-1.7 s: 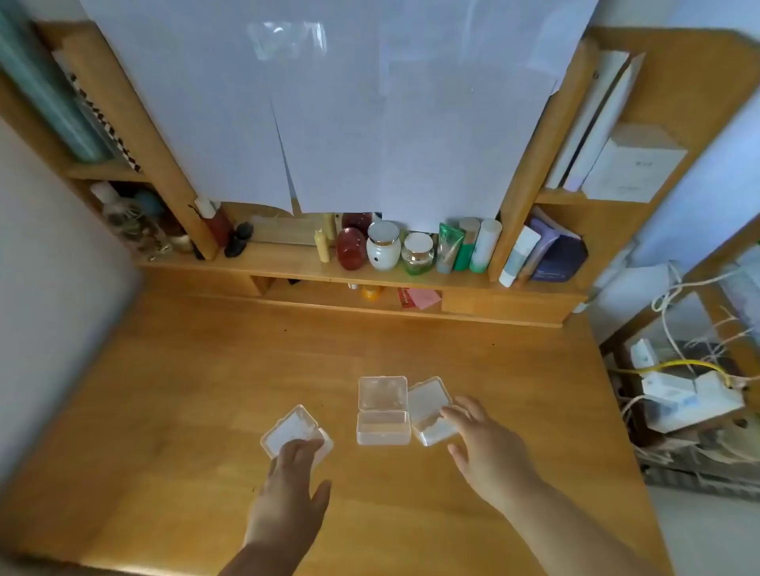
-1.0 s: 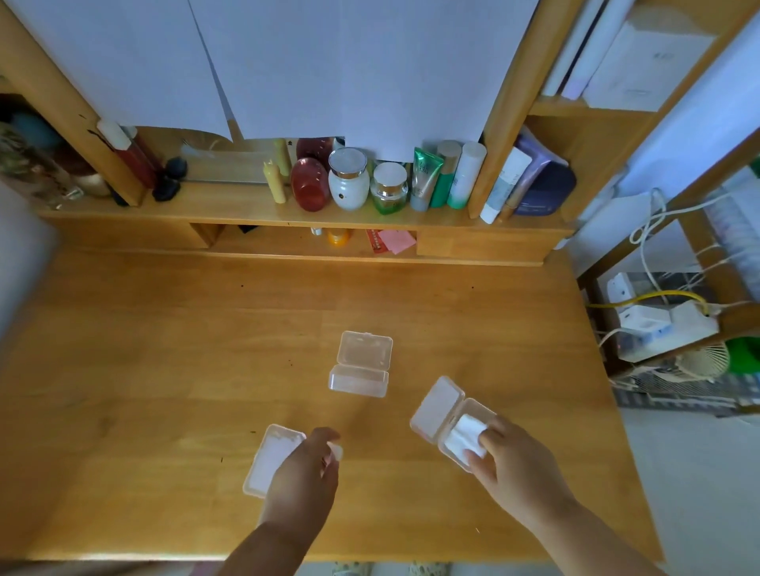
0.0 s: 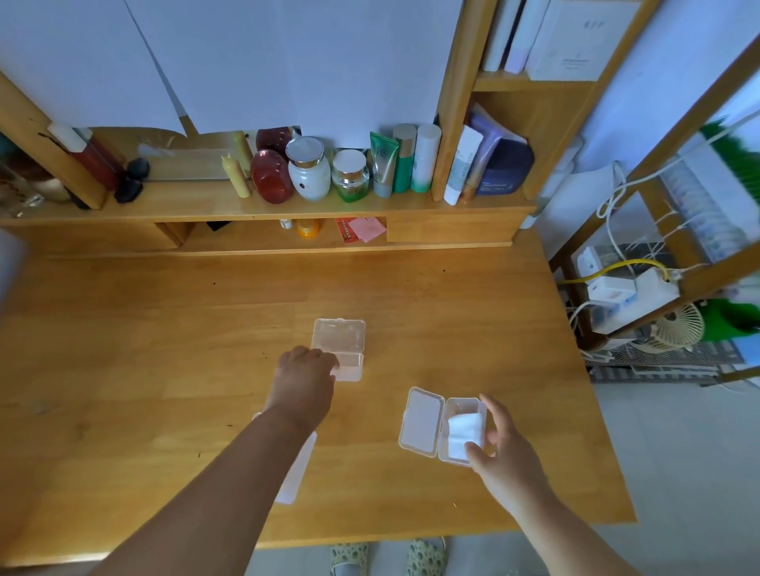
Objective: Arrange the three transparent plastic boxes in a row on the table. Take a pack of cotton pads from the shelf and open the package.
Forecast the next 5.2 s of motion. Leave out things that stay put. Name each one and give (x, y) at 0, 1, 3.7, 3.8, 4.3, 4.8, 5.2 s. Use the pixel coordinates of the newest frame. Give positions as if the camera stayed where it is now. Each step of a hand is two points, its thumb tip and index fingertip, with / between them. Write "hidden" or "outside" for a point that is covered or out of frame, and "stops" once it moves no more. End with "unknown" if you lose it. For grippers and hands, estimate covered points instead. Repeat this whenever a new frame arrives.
plain clear plastic box: (338, 350) (355, 459) stops
clear plastic box with white-lined lid: (443, 426) (459, 454) stops
blue and white cotton pad pack: hidden hidden outside outside outside outside (683, 390)
white cotton pad: (464, 435) (478, 459) stops
left hand: (327, 370)/(336, 352) (361, 535)/(373, 514) outside outside outside outside (716, 437)/(714, 393)
right hand: (467, 445)/(480, 393) (533, 522)/(539, 474) outside outside outside outside (666, 367)/(688, 355)

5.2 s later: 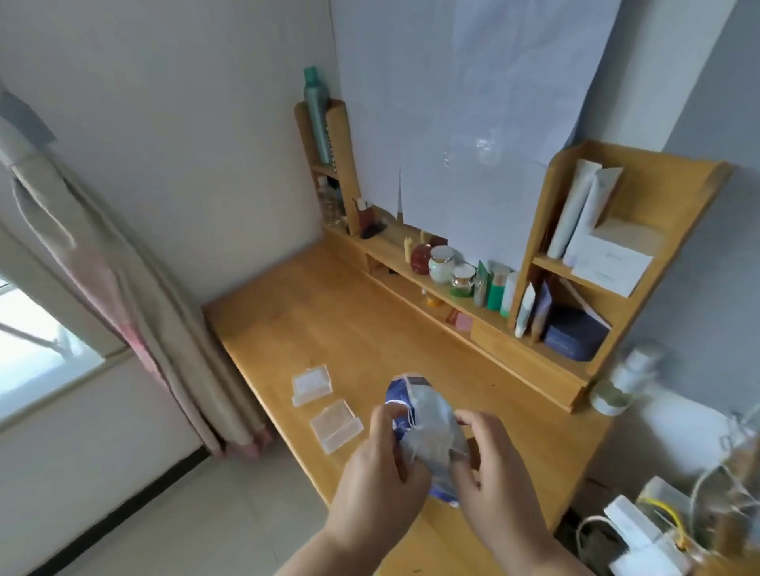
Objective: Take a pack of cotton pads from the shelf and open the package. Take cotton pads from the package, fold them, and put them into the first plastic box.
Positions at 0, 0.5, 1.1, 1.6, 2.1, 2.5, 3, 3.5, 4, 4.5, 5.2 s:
clear plastic box with white-lined lid: (380, 479) (380, 479) (380, 479) (380, 479) (380, 479) (380, 479) (380, 479) (380, 479) (380, 479) (383, 476) (410, 517)
blue and white cotton pad pack: (424, 433) (461, 406) (422, 549) outside outside (426, 554) (442, 498) (464, 466) (467, 459) stops
white cotton pad: hidden hidden hidden hidden hidden hidden hidden (388, 495) (388, 495) (385, 497) (395, 530)
left hand: (415, 465)/(417, 425) (433, 398)/(428, 398) (405, 554)/(417, 564) (360, 556)/(372, 569) (398, 557)/(438, 532) (387, 512)/(420, 480) (410, 485)/(439, 460) (420, 438)/(452, 430) (412, 446)/(429, 439) (368, 514)/(372, 510) (367, 514)/(376, 511)
right hand: (454, 448)/(443, 423) (466, 424)/(483, 410) (447, 545)/(447, 546) outside outside outside (471, 525)/(483, 493) (488, 511)/(497, 471) (474, 509)/(488, 484) (395, 526)/(384, 501) (475, 508)/(473, 502)

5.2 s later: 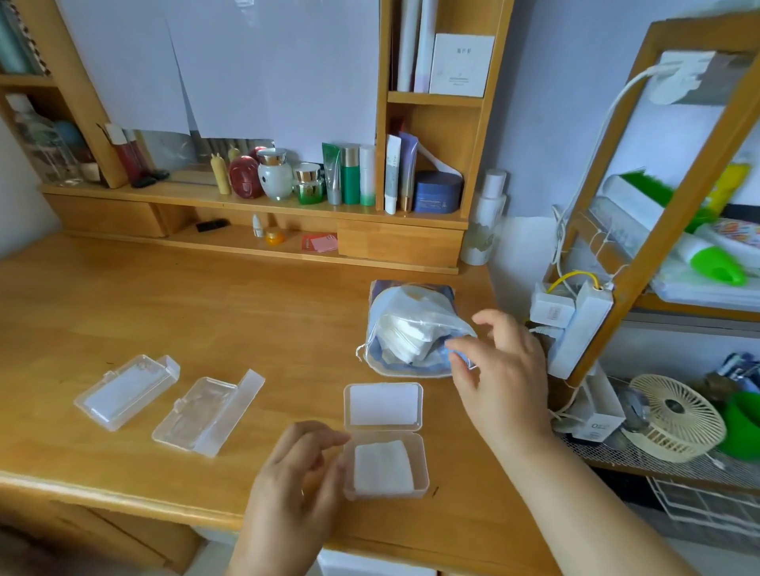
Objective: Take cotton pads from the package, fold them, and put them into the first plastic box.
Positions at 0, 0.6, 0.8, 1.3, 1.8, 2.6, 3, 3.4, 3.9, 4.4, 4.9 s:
stack of white cotton pads: hidden hidden hidden hidden (416, 321) (431, 304) (474, 291) (442, 394) (473, 521) (459, 538) (463, 535)
left hand: (344, 456)/(354, 443) (339, 450)/(345, 446) (331, 424)/(337, 419) (379, 309)/(402, 292) (380, 308)/(399, 300) (378, 305)/(389, 305) (400, 312)/(407, 299) (446, 409)/(433, 412) outside/(484, 523) (452, 534)/(482, 519) (492, 567)/(480, 535)
right hand: (459, 357)/(456, 350) (424, 323)/(427, 330) (435, 329)/(435, 335) (422, 328)/(435, 314) (435, 327)/(434, 311) (448, 316)/(442, 304) (477, 305)/(469, 292) (461, 416)/(445, 402) outside/(448, 441) outside/(433, 476) outside/(429, 465)

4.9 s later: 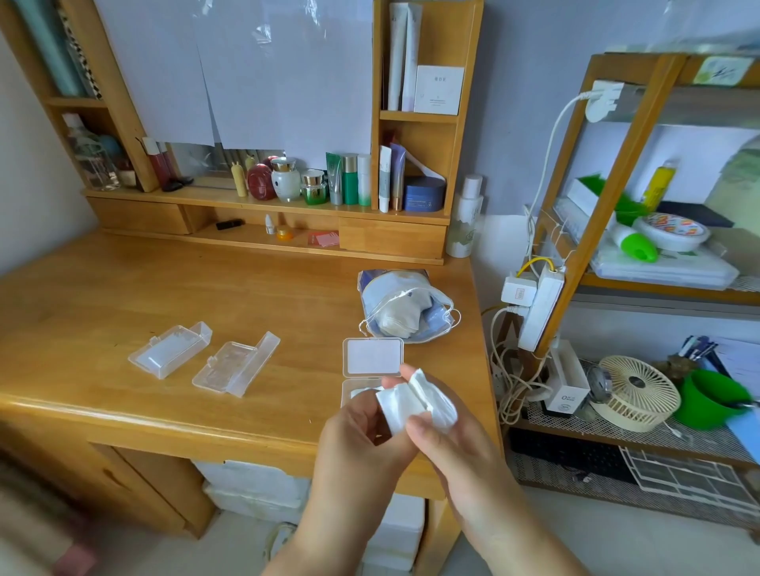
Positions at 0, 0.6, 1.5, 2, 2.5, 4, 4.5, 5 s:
stack of white cotton pads: (416, 404) (441, 407) (393, 421) (394, 457) (397, 434) (408, 426) (418, 433) (410, 428)
left hand: (433, 420)/(428, 406) (404, 414)/(419, 370) (397, 409)/(396, 399) (368, 384)/(370, 418) (348, 412)/(350, 392) (391, 419)/(414, 446) (396, 420)/(414, 454) (382, 404)/(415, 443)
right hand: (408, 417)/(397, 369) (428, 398)/(399, 391) (395, 415)/(386, 426) (393, 446)/(387, 470) (424, 405)/(414, 399) (424, 377)/(399, 373) (419, 381)/(397, 389) (419, 378)/(400, 381)

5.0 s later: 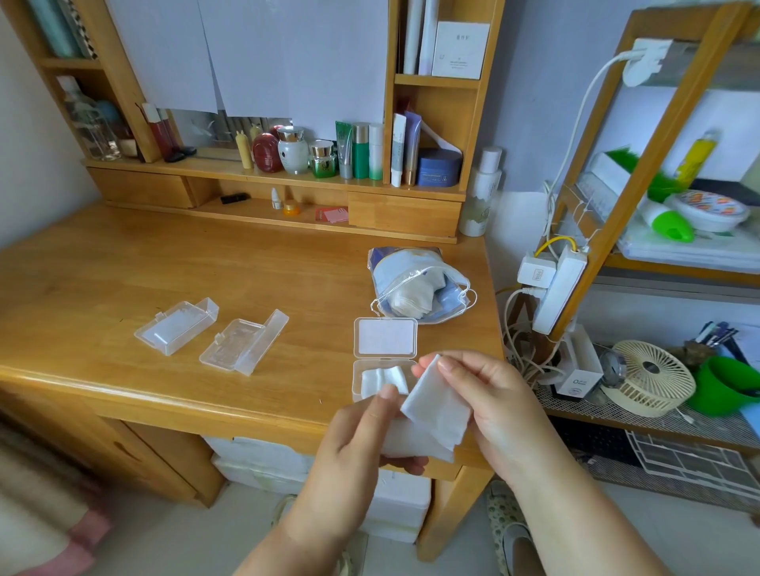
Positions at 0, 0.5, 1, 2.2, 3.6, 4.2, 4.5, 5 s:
stack of white cotton pads: (430, 413) (413, 416) (291, 360) (375, 382) (352, 380) (316, 337) (337, 335) (335, 345)
white cotton pad: (384, 380) (384, 380) (384, 380) (386, 376) (392, 393) (395, 362) (381, 373) (380, 387)
left hand: (401, 388)/(435, 428) (399, 401)/(402, 421) (287, 358)/(302, 353) (359, 372)/(390, 370) (391, 401)/(383, 377) (351, 361)/(328, 320) (356, 358)/(343, 319) (352, 366)/(339, 328)
right hand: (439, 361)/(418, 364) (420, 396)/(420, 391) (426, 367)/(421, 366) (386, 370)/(395, 363) (390, 390)/(385, 365) (401, 355)/(392, 321) (384, 358)/(390, 344) (381, 376)/(385, 354)

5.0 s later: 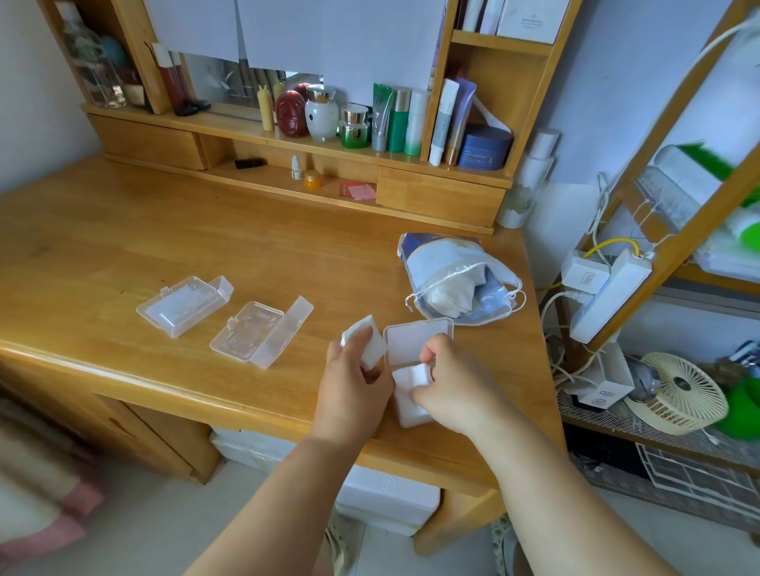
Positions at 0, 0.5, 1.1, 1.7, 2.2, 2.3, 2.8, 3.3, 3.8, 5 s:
stack of white cotton pads: (365, 342) (365, 345) (368, 343) (375, 342) (371, 346) (371, 346) (380, 363) (379, 364) (383, 366) (363, 348)
left hand: (382, 368)/(370, 323) (396, 368)/(374, 328) (382, 378)/(382, 331) (396, 355)/(387, 335) (405, 368)/(391, 349) (404, 368)/(390, 346) (401, 370)/(395, 358) (391, 372)/(394, 363) (396, 375)/(402, 371) (393, 366)/(392, 358)
right hand: (417, 382)/(422, 358) (409, 387)/(418, 363) (421, 408)/(420, 417) (422, 406)/(428, 393) (423, 414)/(420, 389) (429, 430)/(435, 403) (421, 418)/(402, 395) (422, 415)/(402, 394) (431, 402)/(417, 409) (419, 409)/(406, 407)

